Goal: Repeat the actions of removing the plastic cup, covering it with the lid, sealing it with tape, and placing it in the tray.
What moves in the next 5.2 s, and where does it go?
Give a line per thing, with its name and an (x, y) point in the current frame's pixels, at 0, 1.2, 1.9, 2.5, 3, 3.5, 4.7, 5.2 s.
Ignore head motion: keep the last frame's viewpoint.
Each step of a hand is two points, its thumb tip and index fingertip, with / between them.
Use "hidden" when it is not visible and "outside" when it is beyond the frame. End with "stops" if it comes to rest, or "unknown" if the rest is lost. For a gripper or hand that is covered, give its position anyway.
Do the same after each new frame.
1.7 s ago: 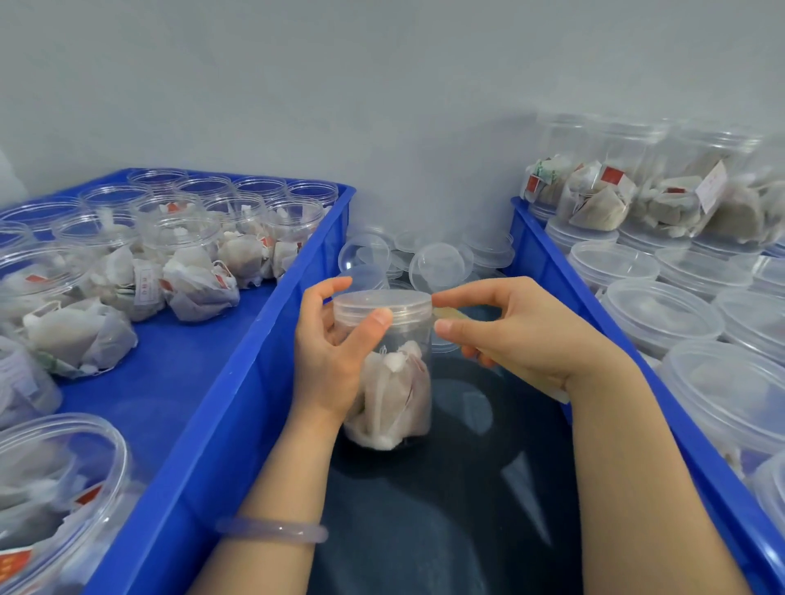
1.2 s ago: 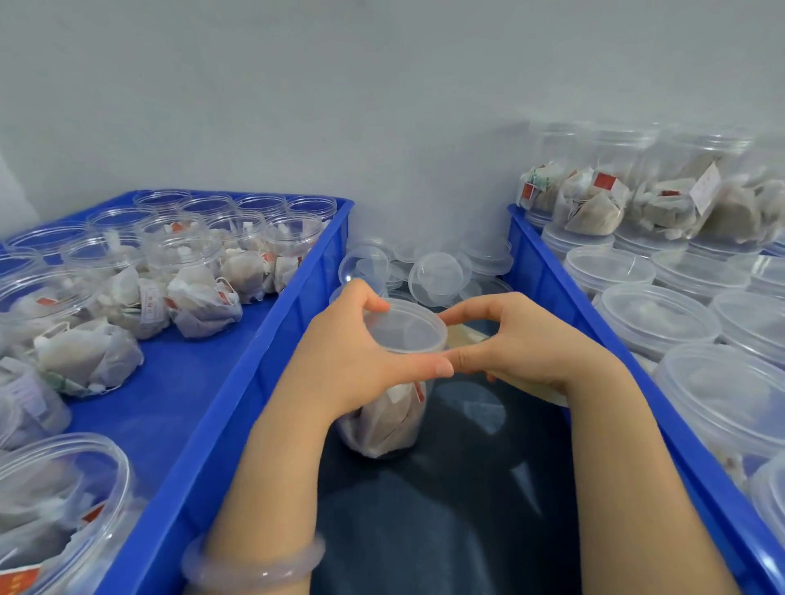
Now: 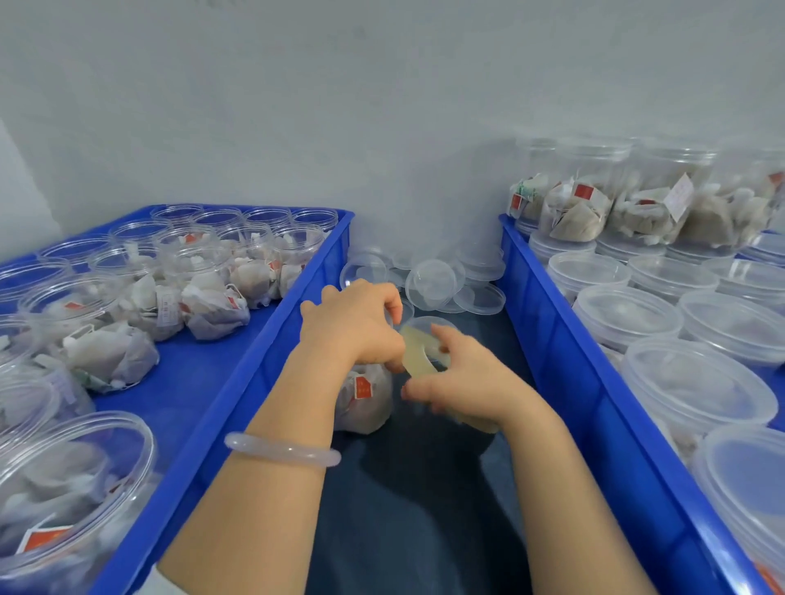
lidded clear plastic cup of tea bags: (362, 374) (381, 349) (370, 335) (364, 341) (371, 345) (373, 352) outside outside
roll of clear yellowish tape: (448, 378) (480, 386) stops
left hand: (394, 355)/(396, 324) (460, 295)/(418, 283) (324, 306)/(353, 298) (307, 305)/(352, 309) (317, 303)/(362, 304) (349, 280)/(387, 298) outside (453, 190)/(462, 185)
right hand: (396, 386)/(417, 321) (422, 393)/(435, 362) (411, 327)/(408, 305) (406, 326)/(403, 330) (405, 325)/(411, 320) (433, 266)/(397, 277) outside (472, 223)/(469, 190)

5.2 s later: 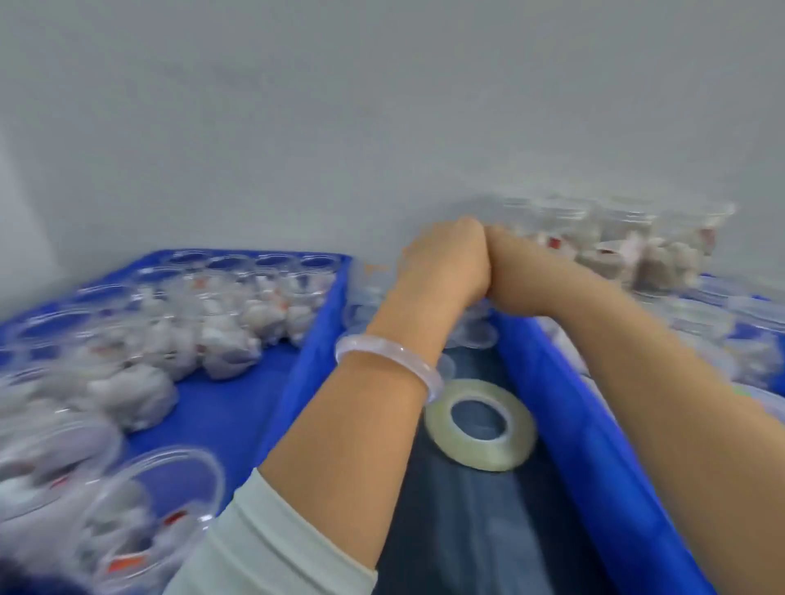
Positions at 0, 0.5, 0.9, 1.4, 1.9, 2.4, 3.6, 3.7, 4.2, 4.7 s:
roll of clear yellowish tape: (480, 423) (480, 423) (480, 423) (480, 423) (480, 423) (480, 423) (478, 403) (473, 397) stops
clear plastic cup of tea bags: (224, 334) (255, 324) (352, 241) (395, 390) (402, 390) (399, 394) (391, 361) stops
round clear plastic lid: (435, 368) (435, 368) (435, 368) (442, 363) (402, 331) (388, 349) (391, 333) stops
left hand: (463, 251)/(468, 245) (248, 329)/(238, 315) (366, 195)/(338, 214) (383, 356)/(363, 326) (349, 346)/(385, 344) (362, 366)/(367, 353) (434, 400)/(429, 375) (447, 408)/(434, 370) (441, 394)/(439, 373) (431, 387)/(433, 388)
right hand: (478, 277)/(472, 248) (267, 348)/(263, 323) (303, 260)/(340, 221) (436, 363)/(430, 343) (391, 343)/(376, 316) (347, 352)/(376, 323) (443, 429)/(453, 408) (438, 424)/(445, 404) (433, 422)/(444, 393) (427, 428)/(439, 399)

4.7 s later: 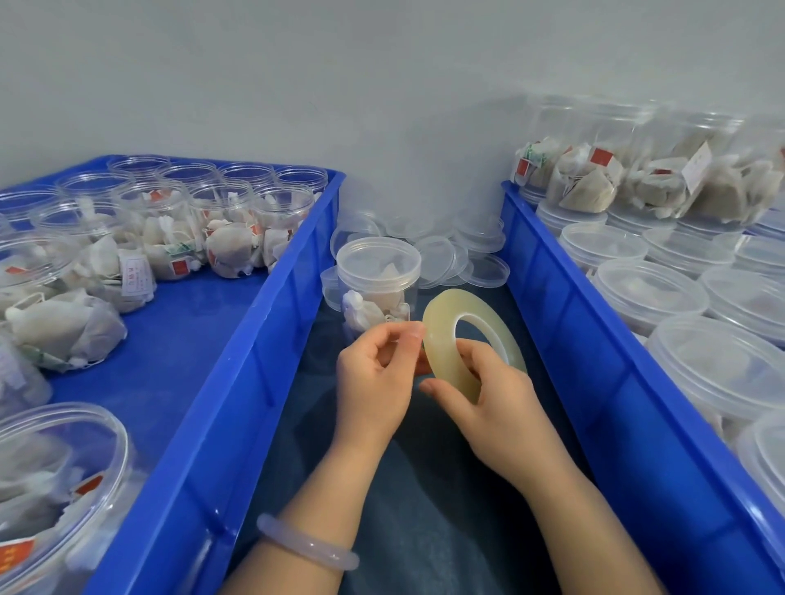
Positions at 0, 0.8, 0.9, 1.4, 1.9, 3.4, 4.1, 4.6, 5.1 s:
roll of clear yellowish tape: (473, 346) (465, 356) (483, 353) (468, 276) (464, 281) (473, 284) (480, 290) (506, 332) (489, 335)
clear plastic cup of tea bags: (378, 294) (378, 294) (378, 294) (379, 298) (380, 299) (394, 323) (391, 331) (408, 356) (401, 336)
round clear plastic lid: (379, 261) (379, 261) (379, 261) (379, 262) (379, 262) (396, 270) (386, 274) (409, 290) (394, 274)
left hand: (426, 330)/(428, 332) (412, 334)/(420, 331) (414, 331)/(424, 329) (388, 296)/(385, 296) (382, 297)/(380, 294) (393, 284)/(376, 247) (395, 281)/(365, 243) (383, 274)/(403, 261) (393, 236)/(373, 257)
right hand: (419, 379)/(435, 344) (425, 370)/(445, 328) (436, 349)/(458, 308) (422, 285)/(422, 290) (420, 279)/(425, 253) (426, 281)/(440, 243) (433, 283)/(432, 253) (435, 298)/(416, 265) (400, 288)/(411, 285)

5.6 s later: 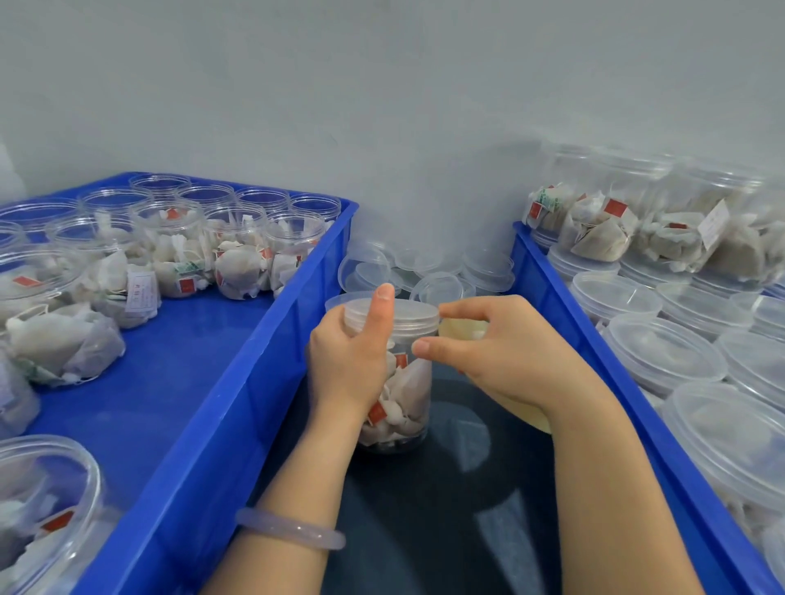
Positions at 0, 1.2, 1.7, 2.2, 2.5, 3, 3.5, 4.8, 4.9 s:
roll of clear yellowish tape: (497, 374) (486, 374) (489, 379) (486, 388) (486, 372) (485, 376) (472, 419) (487, 398) (487, 398)
clear plastic cup of tea bags: (392, 377) (384, 373) (383, 378) (382, 367) (385, 369) (390, 368) (386, 335) (385, 345) (385, 348)
left hand: (383, 283)/(383, 327) (358, 284)/(381, 334) (364, 298)/(388, 312) (387, 300)/(356, 286) (387, 316)/(378, 294) (438, 373)/(425, 324) (417, 328)/(402, 300) (330, 307)/(362, 300) (329, 307)/(363, 299)
right hand: (407, 341)/(428, 299) (411, 343)/(417, 302) (404, 359)/(411, 320) (417, 361)/(412, 322) (413, 355)/(415, 309) (432, 376)/(404, 320) (416, 467)/(427, 417) (425, 324)/(423, 313) (435, 323)/(428, 315)

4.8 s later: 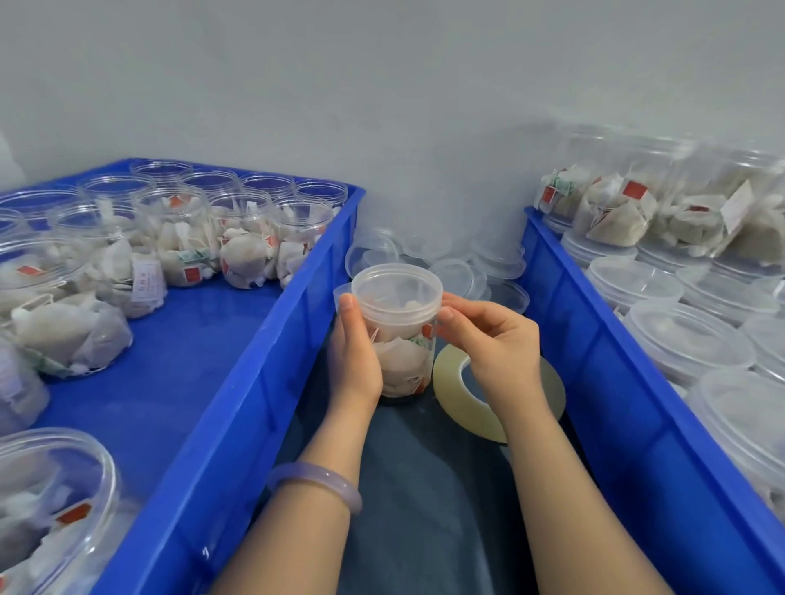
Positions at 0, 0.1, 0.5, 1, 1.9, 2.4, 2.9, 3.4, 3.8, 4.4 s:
clear plastic cup of tea bags: (397, 334) (398, 336) (399, 339) (415, 346) (409, 367) outside outside hidden hidden hidden
round clear plastic lid: (396, 291) (398, 293) (399, 297) (430, 308) (420, 316) outside hidden hidden hidden hidden
clear plastic cup of tea bags: (300, 242) (300, 242) (300, 242) (300, 242) (300, 242) (300, 242) (300, 242) (300, 242) (298, 235) (446, 238)
left hand: (342, 295)/(373, 288) (341, 294)/(373, 287) (340, 294)/(375, 287) (382, 278)/(397, 265) (402, 300)/(412, 284) unknown
right hand: (439, 311)/(436, 300) (449, 311)/(442, 303) (439, 319)/(440, 303) (466, 273)/(436, 279) (419, 303)/(449, 284) unknown

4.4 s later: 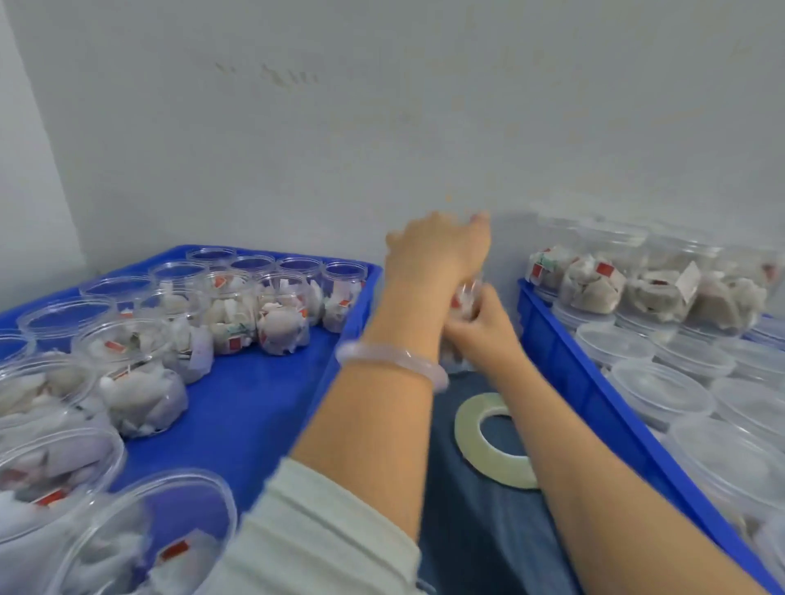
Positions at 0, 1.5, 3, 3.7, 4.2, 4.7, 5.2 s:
roll of clear yellowish tape: (509, 438) (509, 438) (509, 438) (509, 438) (512, 434) (518, 423) (510, 429)
clear plastic cup of tea bags: (457, 313) (420, 404) (424, 410) (424, 409) (419, 392) (420, 378) (420, 378)
left hand: (468, 222)/(453, 247) (377, 351)/(414, 352) (372, 352)/(422, 363) (393, 349)/(428, 356) (366, 353)/(396, 352) (482, 437)/(470, 401) (458, 423)/(468, 425)
right hand: (426, 317)/(448, 290) (415, 348)/(399, 327) (382, 375)/(404, 340) (393, 382)/(410, 336) (489, 436)/(491, 453) (491, 438)/(491, 424) (474, 434)/(482, 426)

